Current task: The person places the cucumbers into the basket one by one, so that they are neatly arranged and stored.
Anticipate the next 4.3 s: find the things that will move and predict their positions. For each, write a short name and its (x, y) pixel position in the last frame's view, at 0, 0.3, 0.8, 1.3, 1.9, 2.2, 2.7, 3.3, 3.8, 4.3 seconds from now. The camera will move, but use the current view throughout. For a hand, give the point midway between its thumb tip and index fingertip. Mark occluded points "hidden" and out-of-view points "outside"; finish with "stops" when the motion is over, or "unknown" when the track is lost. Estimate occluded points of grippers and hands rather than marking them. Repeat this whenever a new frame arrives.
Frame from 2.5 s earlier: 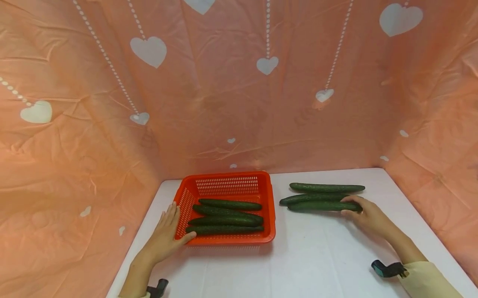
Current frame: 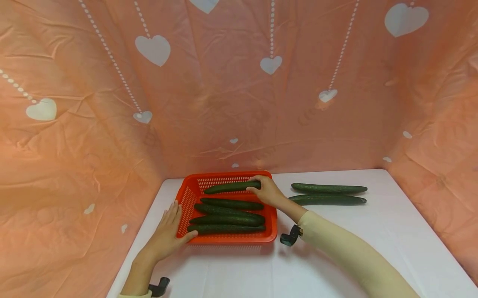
right hand: (244, 185) (240, 186) (238, 187) (239, 183) (270, 178) (292, 179) (319, 185) (340, 197) (343, 202) (343, 203)

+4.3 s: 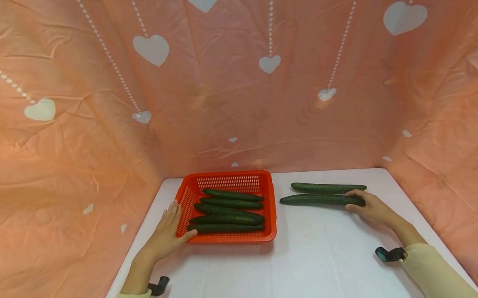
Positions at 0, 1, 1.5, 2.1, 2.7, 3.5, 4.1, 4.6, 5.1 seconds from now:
long curved green cucumber: (323, 199) (319, 179) (288, 174) (253, 175) (230, 181) (223, 185) (228, 194) stops
right hand: (342, 202) (340, 184) (309, 176) (273, 177) (248, 180) (239, 183) (241, 181) (270, 173) (301, 177)

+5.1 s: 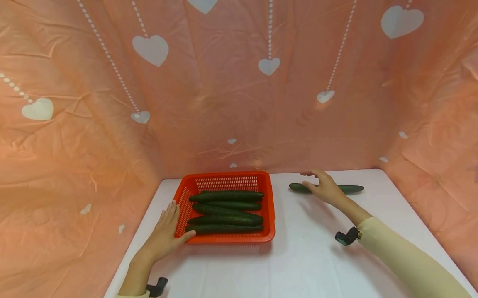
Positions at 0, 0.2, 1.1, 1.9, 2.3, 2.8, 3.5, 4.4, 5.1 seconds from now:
straight green cucumber: (326, 190) (326, 190) (326, 190) (325, 189) (325, 189) (323, 191) (305, 183) (256, 189) (232, 197)
right hand: (299, 179) (312, 181) (339, 186) (338, 190) (339, 191) (337, 191) (321, 183) (274, 189) (245, 193)

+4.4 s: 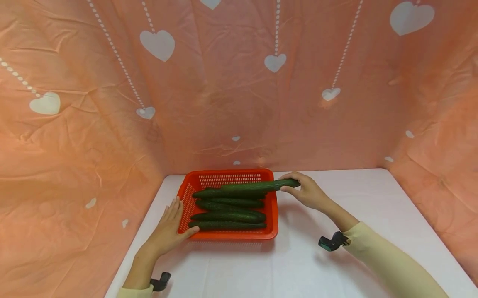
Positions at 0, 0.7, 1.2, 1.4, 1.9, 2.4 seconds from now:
straight green cucumber: (260, 186) (235, 193) (227, 198) (225, 199) (224, 203) (224, 203)
right hand: (278, 186) (249, 190) (241, 195) (238, 195) (250, 187) (276, 185)

